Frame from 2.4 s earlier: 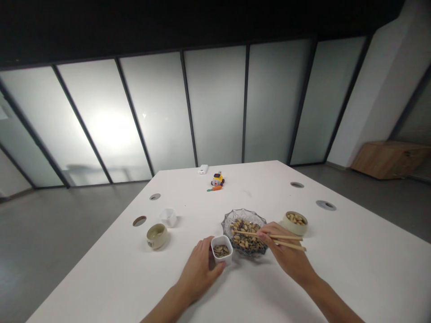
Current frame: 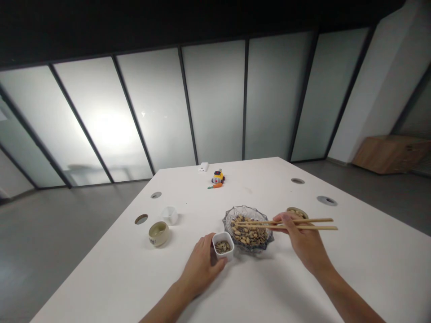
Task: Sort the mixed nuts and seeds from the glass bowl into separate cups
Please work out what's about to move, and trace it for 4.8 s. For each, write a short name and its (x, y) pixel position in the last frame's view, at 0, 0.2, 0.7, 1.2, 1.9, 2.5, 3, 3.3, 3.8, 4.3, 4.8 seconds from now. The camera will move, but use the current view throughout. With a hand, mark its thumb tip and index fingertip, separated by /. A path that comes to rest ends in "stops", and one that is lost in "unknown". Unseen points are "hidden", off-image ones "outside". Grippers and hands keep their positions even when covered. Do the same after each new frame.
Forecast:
pair of wooden chopsticks: (285, 224) (283, 227) (278, 230) (282, 229) (283, 227) (273, 237) (273, 235) (272, 237) (276, 235) stops
right hand: (280, 214)/(273, 223) (275, 217)/(273, 227) (267, 223)/(267, 232) (272, 220)/(271, 230) (277, 217)/(270, 227) (261, 230)/(262, 239) (261, 230)/(261, 239) (260, 231)/(261, 243) (262, 227)/(263, 239) (266, 226)/(265, 234) (267, 224)/(264, 233)

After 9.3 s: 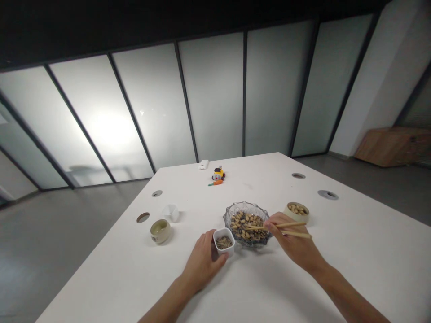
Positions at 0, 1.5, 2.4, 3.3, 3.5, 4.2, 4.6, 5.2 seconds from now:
pair of wooden chopsticks: (276, 229) (286, 227) (278, 230) (285, 226) (279, 227) stops
right hand: (265, 220)/(265, 231) (275, 219)/(271, 228) (264, 225)/(265, 236) (273, 219)/(270, 229) (268, 221)/(269, 233) (272, 220)/(266, 227) (270, 218)/(267, 221) (265, 221)/(265, 229)

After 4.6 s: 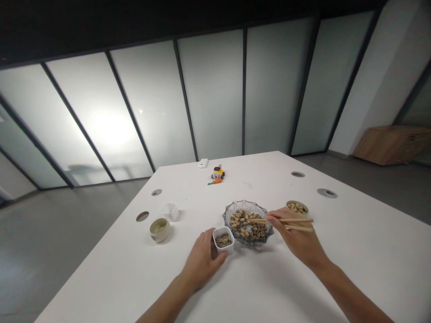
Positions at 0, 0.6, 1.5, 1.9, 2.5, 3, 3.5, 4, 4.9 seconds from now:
right hand: (269, 216)/(267, 219) (264, 220)/(264, 227) (266, 217)/(265, 224) (263, 221)/(262, 225) (274, 216)/(269, 224) (266, 220)/(265, 228) stops

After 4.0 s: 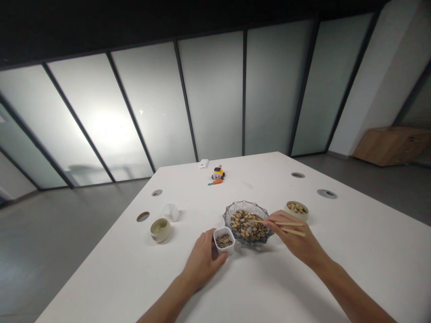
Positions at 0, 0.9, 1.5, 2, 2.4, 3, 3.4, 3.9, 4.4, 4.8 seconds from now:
pair of wooden chopsticks: (278, 225) (277, 226) (289, 221) (284, 222) (281, 227) (280, 224) (286, 221) (288, 220) (278, 225) (286, 220)
right hand: (265, 222)/(264, 228) (265, 223)/(264, 229) (276, 215)/(273, 221) (271, 218)/(270, 223) (276, 217)/(267, 226) (268, 219)/(267, 227) (274, 216)/(272, 219) (276, 213)/(272, 220) (266, 221)/(265, 227) (277, 213)/(270, 219)

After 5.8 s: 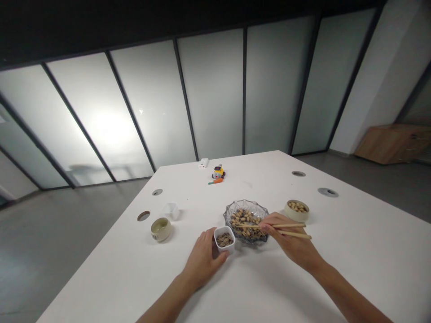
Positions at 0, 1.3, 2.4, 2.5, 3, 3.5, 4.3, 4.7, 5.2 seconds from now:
pair of wooden chopsticks: (273, 228) (276, 224) (273, 229) (273, 228) (283, 221) (278, 227) (282, 223) (271, 229) (278, 221)
right hand: (261, 223)/(260, 230) (267, 218)/(262, 224) (260, 224)/(260, 233) (263, 222)/(262, 229) (275, 213)/(272, 221) (267, 218)/(267, 229) (275, 214)/(269, 223) (259, 221)/(255, 226) (269, 214)/(265, 218)

